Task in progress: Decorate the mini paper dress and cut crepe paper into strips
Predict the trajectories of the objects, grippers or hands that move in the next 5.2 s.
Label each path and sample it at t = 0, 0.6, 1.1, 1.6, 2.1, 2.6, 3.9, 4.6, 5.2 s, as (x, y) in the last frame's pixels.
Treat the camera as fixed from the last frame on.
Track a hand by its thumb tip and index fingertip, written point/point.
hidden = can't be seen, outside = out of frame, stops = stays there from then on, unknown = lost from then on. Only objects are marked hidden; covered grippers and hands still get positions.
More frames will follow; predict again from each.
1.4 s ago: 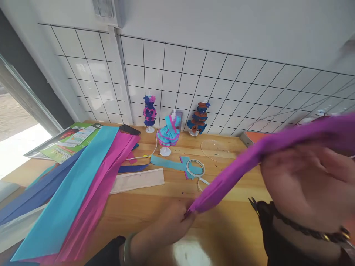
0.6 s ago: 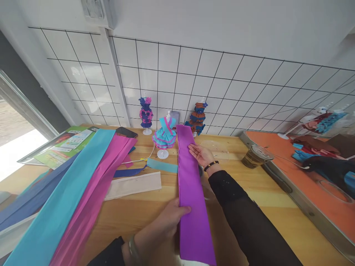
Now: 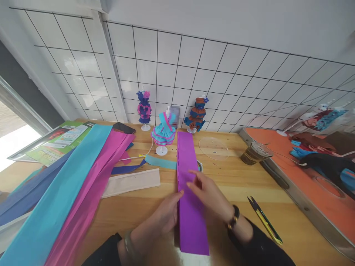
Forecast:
purple crepe paper sheet: (190, 182) (190, 179) (191, 179) (201, 187) (203, 187) (205, 190) (203, 184) (203, 186) (203, 187)
black and yellow thread snips: (265, 220) (265, 220) (265, 220) (265, 220) (265, 220) (265, 220) (264, 224) outside outside
left hand: (186, 192)/(194, 194) (187, 198)/(190, 201) (187, 195)/(194, 198) (187, 196)/(194, 198) (187, 198)/(196, 204) (194, 211)/(204, 220) (204, 227)/(200, 232) (202, 235)/(198, 234) (209, 240)/(200, 237)
right hand: (189, 184)/(187, 173) (183, 219)/(184, 196) (193, 214)/(190, 197) (234, 217)/(230, 210) (240, 221)/(235, 214) (247, 226)/(242, 219) (271, 236)/(267, 224) (216, 259)/(213, 260) (208, 255)/outside

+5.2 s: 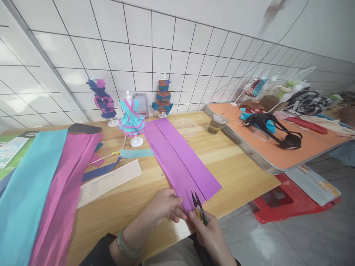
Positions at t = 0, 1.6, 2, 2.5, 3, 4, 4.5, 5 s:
black and yellow thread snips: (200, 210) hidden (204, 209) (202, 210) (202, 210) (208, 243) (200, 233) (198, 229)
left hand: (189, 199)/(183, 201) (188, 207)/(185, 204) (188, 206)/(185, 203) (191, 208)/(183, 203) (190, 209)/(184, 202) (190, 216)/(185, 206) stops

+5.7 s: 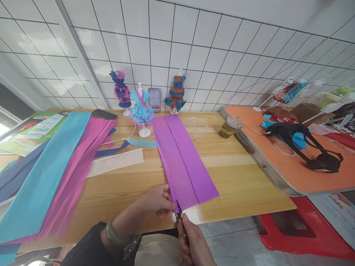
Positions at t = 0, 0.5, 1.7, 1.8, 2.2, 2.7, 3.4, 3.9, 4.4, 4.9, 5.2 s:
black and yellow thread snips: (181, 221) (181, 220) (180, 214) (180, 213) (180, 213) (179, 207) (178, 203) (178, 202) (178, 197) (176, 196) (175, 194)
left hand: (178, 210)/(176, 200) (178, 210)/(176, 200) (178, 210)/(177, 201) (178, 209)/(177, 200) (177, 196)/(175, 192) (175, 198)/(175, 193) (175, 198)/(176, 192) (175, 190)/(174, 187) (173, 189)/(174, 183) stops
right hand: (185, 213)/(178, 234) (185, 213)/(178, 233) (183, 206)/(177, 225) (182, 206)/(177, 225) (184, 207)/(177, 226) (182, 200)/(174, 220) (179, 197)/(176, 217) (179, 197)/(175, 217) (179, 191)/(171, 210) (177, 192)/(169, 209) (177, 189)/(171, 207)

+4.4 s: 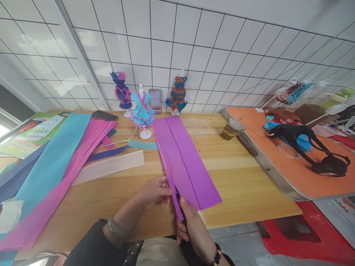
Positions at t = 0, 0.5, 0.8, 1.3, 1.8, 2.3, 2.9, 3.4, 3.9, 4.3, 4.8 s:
black and yellow thread snips: (180, 202) (178, 201) (177, 199) (177, 199) (177, 197) (176, 192) (174, 190) (174, 190) (173, 184) stops
left hand: (175, 193)/(175, 187) (175, 193)/(175, 187) (175, 194)/(175, 187) (176, 194)/(175, 187) (175, 184)/(171, 188) (175, 183)/(170, 188) (174, 184)/(169, 188) (173, 178)/(169, 181) (173, 179)/(170, 182) (173, 179)/(170, 181) (170, 172)/(169, 179)
right hand: (181, 197)/(173, 216) (179, 197)/(171, 214) (179, 193)/(173, 213) (178, 194)/(177, 218) (178, 195)/(176, 218) (178, 188)/(174, 213) (176, 188)/(173, 212) (176, 188)/(172, 210) (175, 182)/(171, 202) stops

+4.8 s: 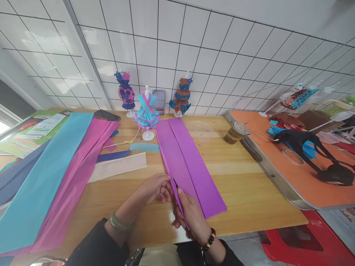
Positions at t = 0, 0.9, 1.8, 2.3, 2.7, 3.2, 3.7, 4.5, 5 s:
black and yellow thread snips: (177, 188) (176, 184) (175, 183) (175, 182) (174, 178) (173, 176) (173, 177) (172, 172) (171, 171)
left hand: (174, 177)/(173, 184) (176, 176)/(172, 181) (174, 175)/(171, 181) (173, 174)/(171, 178) (173, 174)/(169, 179) (173, 174)/(169, 178) (169, 169)/(169, 176) (172, 168)/(169, 173) (170, 169)/(169, 173)
right hand: (178, 188)/(175, 206) (178, 182)/(174, 202) (176, 182)/(173, 200) (177, 180)/(174, 198) (174, 175)/(172, 191) (174, 176)/(171, 191) (173, 175)/(172, 190) (173, 170)/(172, 186) (171, 169)/(170, 184)

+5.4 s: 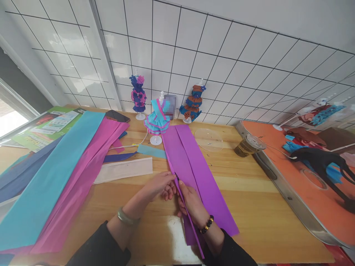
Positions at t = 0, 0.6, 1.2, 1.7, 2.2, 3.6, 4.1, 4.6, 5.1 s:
purple crepe paper sheet: (194, 177) (194, 178) (194, 177) (194, 177) (193, 177) (192, 175) (192, 176) (192, 179) (203, 199)
black and yellow thread snips: (179, 180) (179, 178) (177, 174) (177, 175) (176, 173) (175, 170) (187, 189) (232, 206) (257, 234)
left hand: (178, 175)/(175, 183) (177, 174)/(174, 179) (176, 175)/(174, 178) (176, 174)/(174, 178) (176, 168)/(172, 172) (175, 169)/(172, 172) (176, 169)/(172, 171) (177, 171)/(173, 174) (186, 194)/(182, 195)
right hand: (178, 179)/(177, 194) (180, 176)/(177, 192) (178, 173)/(175, 188) (177, 174)/(175, 188) (177, 173)/(176, 187) (175, 169)/(173, 182) (187, 184)/(184, 201) (226, 206)/(230, 211) (248, 235)/(253, 248)

